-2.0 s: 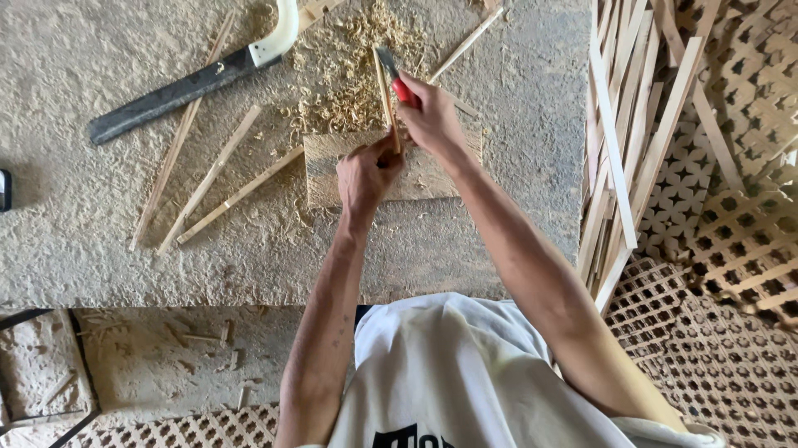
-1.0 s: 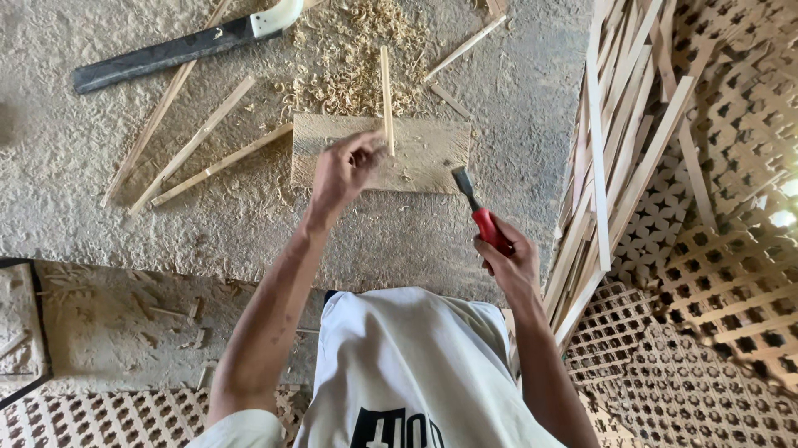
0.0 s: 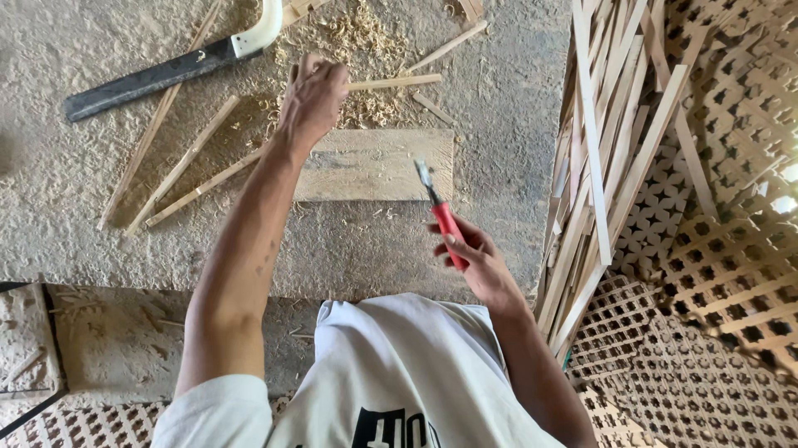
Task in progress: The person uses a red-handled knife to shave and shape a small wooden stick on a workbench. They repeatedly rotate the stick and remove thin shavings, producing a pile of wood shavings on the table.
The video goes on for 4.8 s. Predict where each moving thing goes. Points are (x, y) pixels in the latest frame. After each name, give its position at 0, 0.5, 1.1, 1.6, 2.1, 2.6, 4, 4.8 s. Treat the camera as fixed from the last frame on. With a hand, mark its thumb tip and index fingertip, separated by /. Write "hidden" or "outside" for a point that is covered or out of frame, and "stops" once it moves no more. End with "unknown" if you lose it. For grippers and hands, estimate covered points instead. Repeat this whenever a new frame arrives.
red-handled knife: (443, 212) (440, 160) (397, 151) (402, 151) (395, 155) (393, 160) (398, 165) (399, 145)
small wooden stick: (389, 83) (368, 109) (380, 150) (386, 145) (374, 144) (376, 151) (386, 146) (383, 140)
left hand: (348, 89)/(343, 86) (346, 149)/(350, 139) (363, 186)/(358, 189) (363, 191)/(361, 185) (361, 205)/(357, 206) (350, 207)/(349, 209) (383, 160)/(388, 144) (381, 153)/(386, 138)
right hand: (448, 243)/(437, 211) (413, 185)/(417, 163) (374, 164)/(379, 159) (378, 168)/(385, 160) (372, 177)/(378, 164) (367, 180)/(374, 165) (386, 179)/(384, 180) (391, 148)/(390, 154)

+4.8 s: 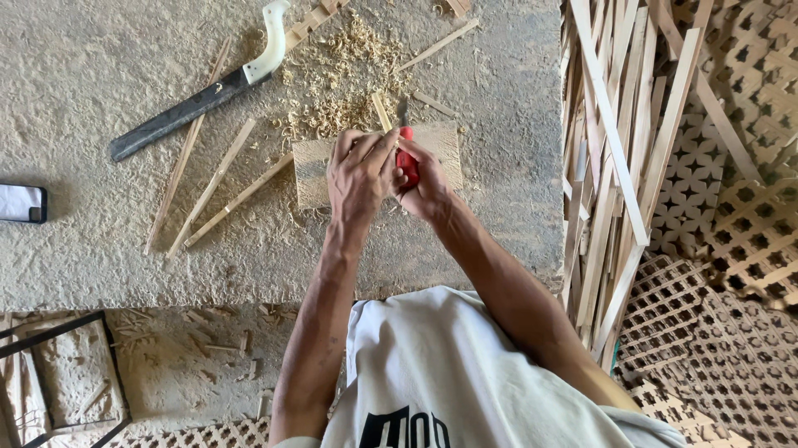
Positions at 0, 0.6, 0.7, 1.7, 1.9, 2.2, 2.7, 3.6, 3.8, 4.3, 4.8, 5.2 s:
red-handled knife: (407, 141) (408, 132) (408, 131) (406, 131) (405, 127) (405, 123) (406, 123) (406, 122) (405, 123) (419, 138) (418, 146) (412, 141)
left hand: (389, 149)/(393, 134) (389, 150)/(391, 132) (390, 148)/(391, 133) (387, 151)/(391, 141) (385, 149)/(388, 139) (386, 145)/(389, 134) (388, 143)/(392, 132) (385, 140)/(388, 130) (385, 139)/(386, 129) (391, 159)/(391, 149) (405, 170)/(398, 157) (408, 171)/(401, 144)
right hand: (399, 144)/(399, 151) (397, 131)/(398, 139) (397, 134)/(398, 140) (394, 136)/(398, 140) (396, 131)/(397, 135) (395, 129)/(398, 132) (394, 125)/(398, 131) (392, 126)/(398, 131) (390, 127)/(397, 131) (400, 167)/(406, 155) (418, 175)/(421, 142) (419, 157)/(411, 132)

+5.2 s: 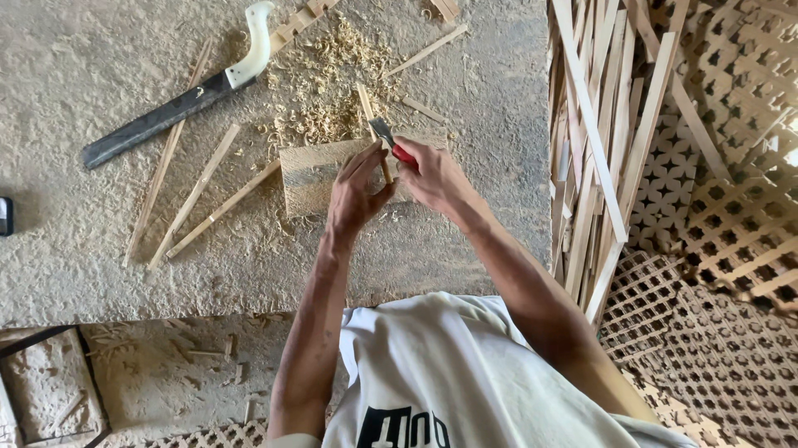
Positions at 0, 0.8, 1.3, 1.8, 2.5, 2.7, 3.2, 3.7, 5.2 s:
red-handled knife: (398, 149) (390, 142) (389, 140) (384, 121) (386, 130) (385, 122) (389, 139) (384, 123) (383, 123)
left hand: (393, 180)/(387, 153) (381, 156)/(379, 150) stops
right hand: (405, 166)/(396, 140) (396, 161)/(383, 138) (396, 163)/(382, 138) (386, 138)/(374, 114) (393, 146)/(380, 125) (389, 138)/(375, 114) (397, 154)/(382, 134) (388, 140)/(374, 119) (392, 139)/(375, 116)

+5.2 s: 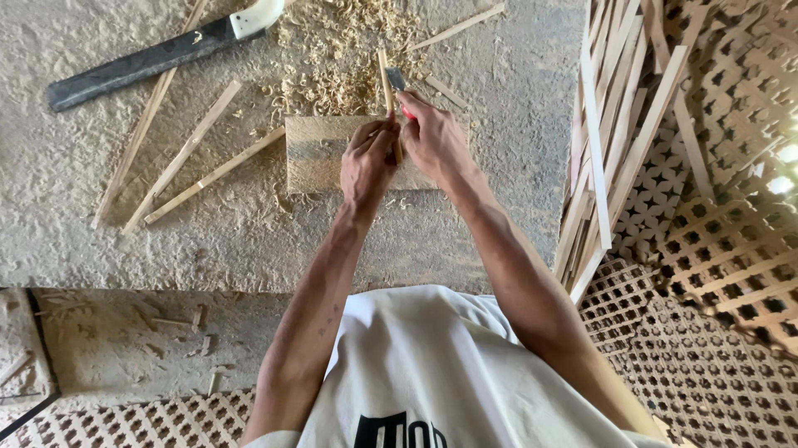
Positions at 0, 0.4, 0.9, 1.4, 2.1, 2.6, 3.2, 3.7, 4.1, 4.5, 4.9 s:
red-handled knife: (407, 105) (405, 98) (409, 109) (410, 109) (405, 98) (396, 80) (407, 119) (406, 116) (408, 124) (405, 122) (406, 111)
right hand: (414, 124)/(398, 96) (410, 117)/(398, 89) (416, 129)/(398, 100) (421, 131)/(404, 102) (410, 118)/(397, 91) (400, 97)/(392, 71) (416, 139)/(398, 114) (411, 138)/(400, 112) (408, 142)/(398, 115) (410, 141)/(398, 115) (407, 129)/(398, 105)

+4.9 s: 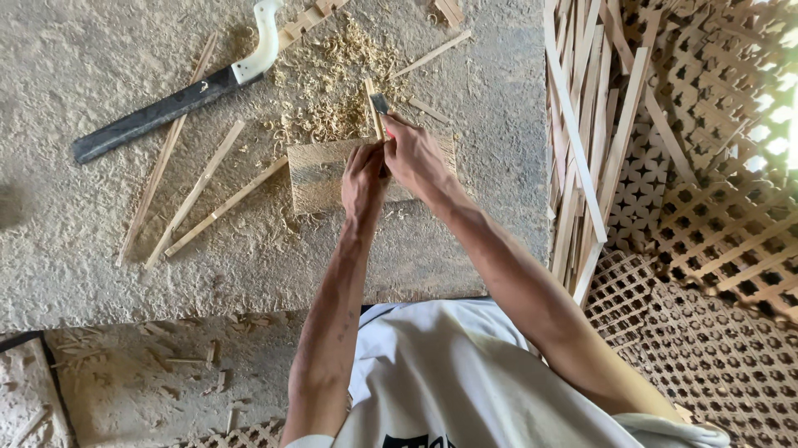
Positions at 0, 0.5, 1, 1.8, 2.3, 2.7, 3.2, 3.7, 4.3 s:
red-handled knife: (390, 128) (380, 103) (388, 140) (378, 105) (385, 134) (386, 130) (382, 120) (384, 124) (379, 109)
right hand: (393, 143)/(382, 124) (375, 114)/(372, 94) (391, 155)/(379, 137) (379, 117)/(369, 96) (392, 156)/(379, 133) (390, 152)/(380, 128) (388, 134)/(376, 110) (388, 143)/(377, 118) (381, 117)/(373, 99)

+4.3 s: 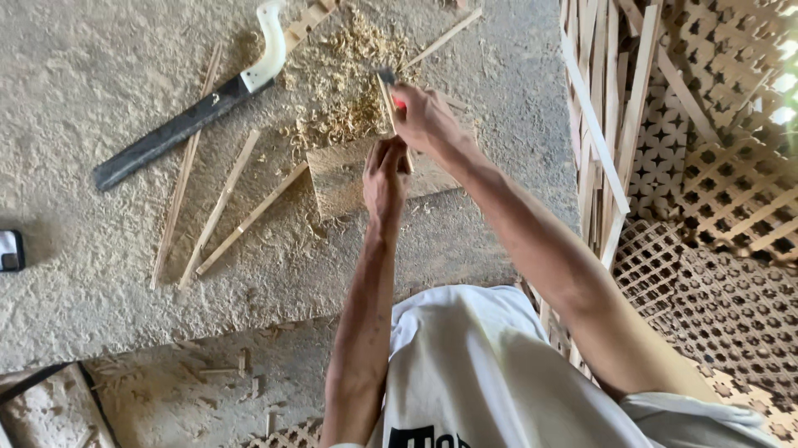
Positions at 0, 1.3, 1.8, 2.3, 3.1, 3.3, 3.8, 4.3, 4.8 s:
red-handled knife: (398, 101) (399, 117) (400, 112) (394, 95) (401, 112) (394, 100) (401, 119) stops
left hand: (408, 160)/(402, 141) (391, 146)/(393, 136) (394, 144)/(395, 144) (400, 147)/(387, 130) (402, 147)/(389, 130) (405, 148)/(390, 136) (398, 142)/(391, 136) (395, 142)/(396, 132) (413, 149)/(396, 131)
right hand: (400, 109)/(390, 91) (408, 137)/(392, 115) (411, 132)/(394, 108) (389, 102)/(387, 99) (398, 123)/(395, 103) (390, 109)/(389, 101) (405, 136)/(391, 115) (414, 138)/(396, 115) (404, 136)/(395, 116)

